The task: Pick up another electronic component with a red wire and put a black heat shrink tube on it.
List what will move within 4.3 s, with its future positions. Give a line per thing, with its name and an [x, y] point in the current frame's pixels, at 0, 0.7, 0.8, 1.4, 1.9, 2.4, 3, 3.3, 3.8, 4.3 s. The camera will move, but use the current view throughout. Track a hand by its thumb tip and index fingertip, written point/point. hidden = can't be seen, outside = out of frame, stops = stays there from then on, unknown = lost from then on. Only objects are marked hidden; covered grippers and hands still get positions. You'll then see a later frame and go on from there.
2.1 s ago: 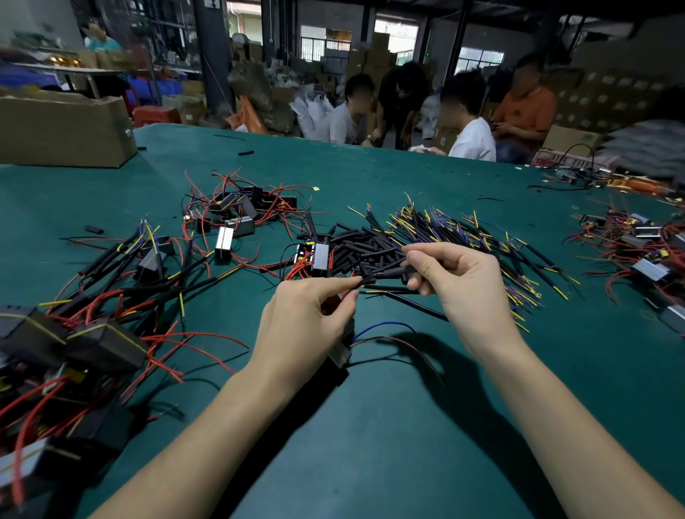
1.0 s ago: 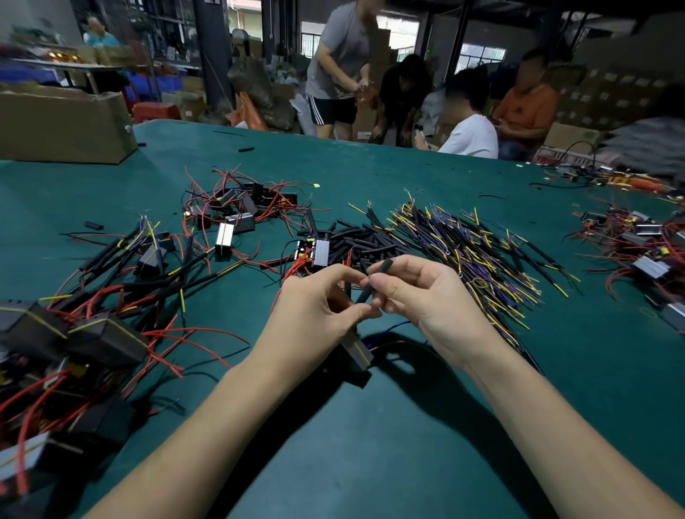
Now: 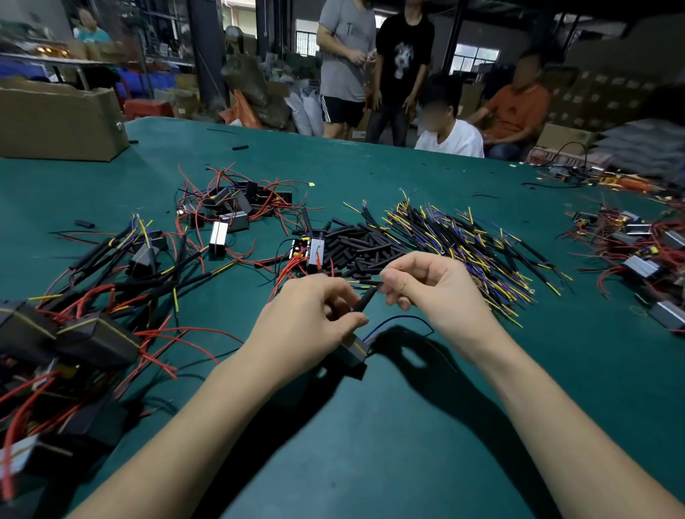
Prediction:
black electronic component with red wires: [352, 349] [346, 342] [346, 342] [355, 350] [339, 343] [329, 335] stops
left hand: [371, 315]/[362, 310] [344, 265]/[350, 265] [350, 268]/[356, 270] [374, 281]/[363, 283] [369, 272]/[368, 282] [342, 266]/[350, 281] [345, 266]/[353, 276] [343, 265]/[352, 275] [341, 269]/[350, 265] [341, 270]/[343, 275]
right hand: [382, 273]/[382, 280] [373, 278]/[373, 276] [366, 281]/[364, 272] [366, 269]/[364, 267] [369, 265]/[366, 263] [444, 216]/[440, 223] [412, 254]/[411, 255] [413, 255]/[412, 255] [402, 250]/[395, 250] [447, 261]/[448, 257]

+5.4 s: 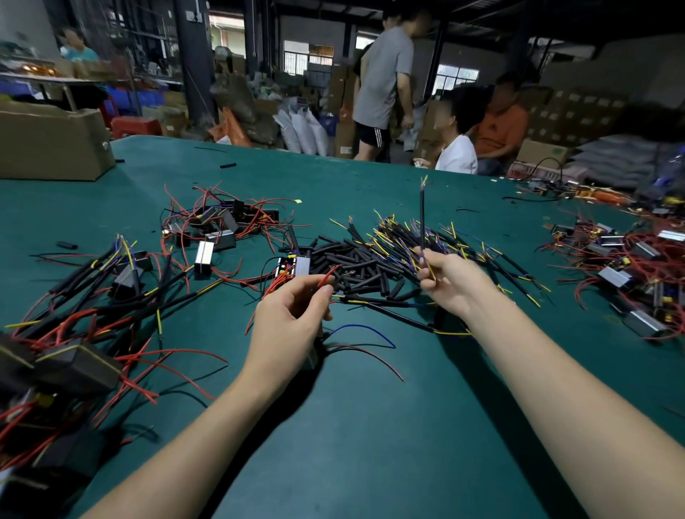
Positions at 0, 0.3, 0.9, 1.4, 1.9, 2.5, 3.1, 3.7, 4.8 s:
black electronic component with red wires: [315, 351] [311, 355] [310, 355] [302, 346] [312, 357] stops
black cable with yellow and purple wires: [422, 223] [409, 247] [412, 274] [416, 312] [373, 323] [366, 321] [369, 323] [372, 326] [381, 332]
left hand: [328, 287]/[338, 282] [336, 289]/[336, 290] [329, 285]/[332, 299] [307, 270]/[321, 288] [339, 292]/[344, 296] [342, 298]/[341, 309] [338, 293]/[344, 286] [342, 293]/[344, 303] [341, 298]/[345, 306]
right hand: [418, 255]/[412, 252] [376, 263]/[379, 267] [364, 280]/[366, 278] [407, 255]/[390, 250] [350, 297]/[336, 311] [353, 292]/[351, 301] [345, 297]/[343, 305] [349, 295]/[347, 303] [354, 291]/[352, 294]

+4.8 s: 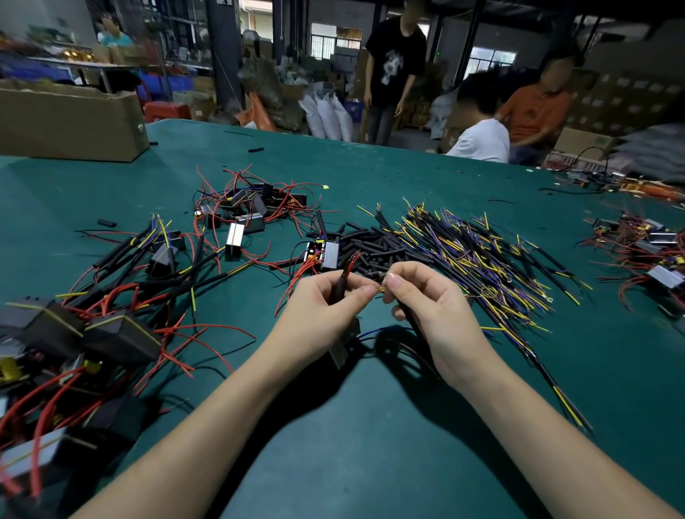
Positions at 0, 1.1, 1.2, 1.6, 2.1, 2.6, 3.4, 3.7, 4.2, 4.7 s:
black electronic component with red wires: [342, 347] [344, 345] [344, 345] [342, 347] [330, 354] [327, 359] [326, 373] [326, 377] [301, 374] [319, 362]
black cable with yellow and purple wires: [413, 321] [422, 316] [425, 319] [428, 323] [425, 296] [420, 293] [424, 301] stops
left hand: [372, 285]/[376, 293] [375, 277]/[380, 274] [375, 277]/[382, 275] [381, 278]/[383, 279] [374, 274]/[370, 291] [378, 285]/[376, 284] [376, 303]/[370, 295] [376, 296]/[363, 305] [369, 303]/[362, 331] [379, 301]/[374, 287]
right hand: [386, 278]/[385, 281] [387, 277]/[386, 281] [387, 276]/[388, 280] [386, 271]/[386, 279] [380, 280]/[378, 279] [385, 284]/[382, 288] [383, 296]/[380, 301] [383, 303]/[382, 308] [382, 297]/[380, 302] [388, 296]/[385, 300]

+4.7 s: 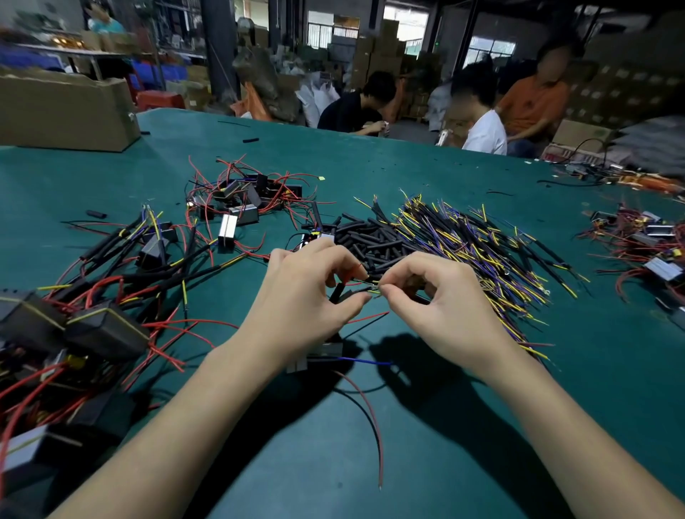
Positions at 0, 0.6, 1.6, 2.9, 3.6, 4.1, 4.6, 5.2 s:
black electronic component with red wires: [312, 356] [317, 360] [314, 347] [326, 352] [326, 357] [328, 355] [332, 357] [309, 351]
black cable with yellow and purple wires: [420, 294] [415, 295] [420, 298] [429, 300] [417, 325] [428, 304] [434, 293] [431, 288]
left hand: [374, 293]/[369, 279] [376, 300]/[376, 299] [362, 302]/[341, 277] [374, 294]/[382, 287] [375, 292]/[384, 286] [380, 292]/[384, 284] [386, 293]/[391, 285] [361, 281]/[364, 275]
right hand: [384, 289]/[381, 293] [386, 283]/[384, 288] [389, 284]/[386, 287] [390, 295]/[390, 279] [398, 299]/[395, 296] [395, 303]/[400, 301] [399, 296]/[393, 288] [398, 294]/[388, 288]

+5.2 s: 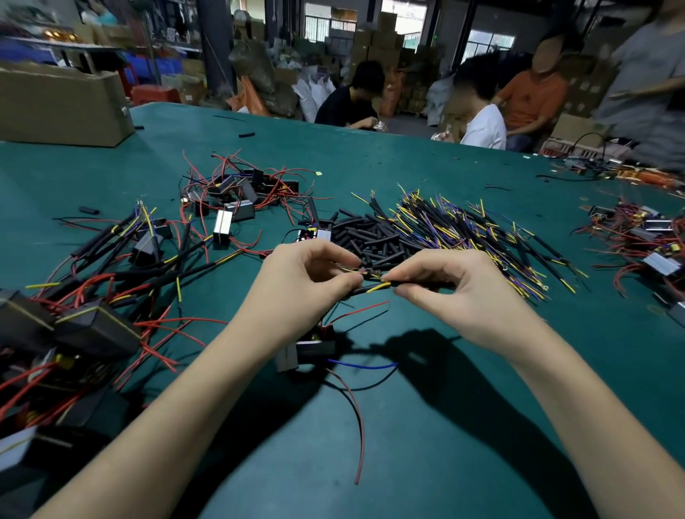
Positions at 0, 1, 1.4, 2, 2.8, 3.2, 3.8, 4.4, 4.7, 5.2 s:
black electronic component with red wires: [305, 349] [303, 359] [307, 355] [303, 362] [297, 358] [296, 362] [303, 365] [308, 363] [312, 367] [304, 359]
black cable with yellow and purple wires: [428, 285] [429, 287] [425, 298] [417, 299] [425, 293] [419, 304] [413, 303] [418, 316] [418, 309] [422, 294]
left hand: [357, 277]/[361, 271] [383, 282]/[377, 294] [377, 277]/[372, 298] [375, 285]/[376, 291] [368, 280]/[367, 299] [370, 288]/[369, 308] [364, 286]/[364, 303] [376, 289]/[376, 297] [376, 295]/[374, 302] [362, 275]/[362, 291]
right hand: [395, 291]/[384, 284] [383, 287]/[380, 293] [380, 298]/[379, 300] [382, 296]/[386, 298] [381, 288]/[379, 288] [379, 297]/[378, 299] [375, 300]/[367, 296] [379, 295]/[381, 298] [376, 305]/[383, 310] [381, 291]/[375, 289]

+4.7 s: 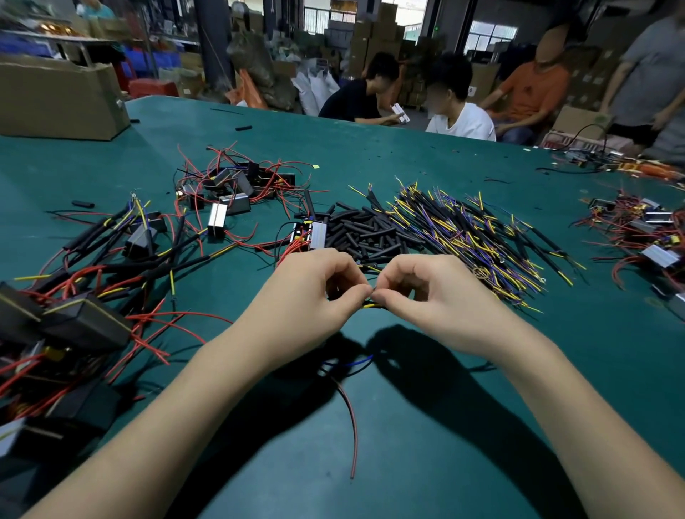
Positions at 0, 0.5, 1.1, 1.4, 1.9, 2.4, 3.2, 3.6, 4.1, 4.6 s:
black electronic component with red wires: [305, 358] [297, 351] [301, 355] [300, 357] [296, 341] [296, 347] [290, 352] [292, 353] [291, 344] [295, 345]
black cable with yellow and purple wires: [412, 301] [416, 286] [418, 287] [422, 287] [421, 283] [421, 282] [406, 278] [410, 277] [415, 274] [420, 275]
left hand: [370, 287]/[368, 294] [356, 267]/[356, 282] [369, 276]/[362, 285] [367, 280]/[361, 283] [340, 281]/[338, 290] [361, 266]/[365, 281] [365, 271]/[353, 287] [363, 279]/[358, 283] [336, 288]/[332, 298] [351, 280]/[359, 284]
right hand: [370, 296]/[377, 301] [375, 283]/[369, 281] [377, 288]/[373, 294] [379, 290]/[375, 296] [388, 284]/[364, 267] [382, 273]/[365, 271] [375, 281]/[366, 278] [372, 281]/[366, 279] [377, 277]/[370, 279] [382, 268]/[372, 275]

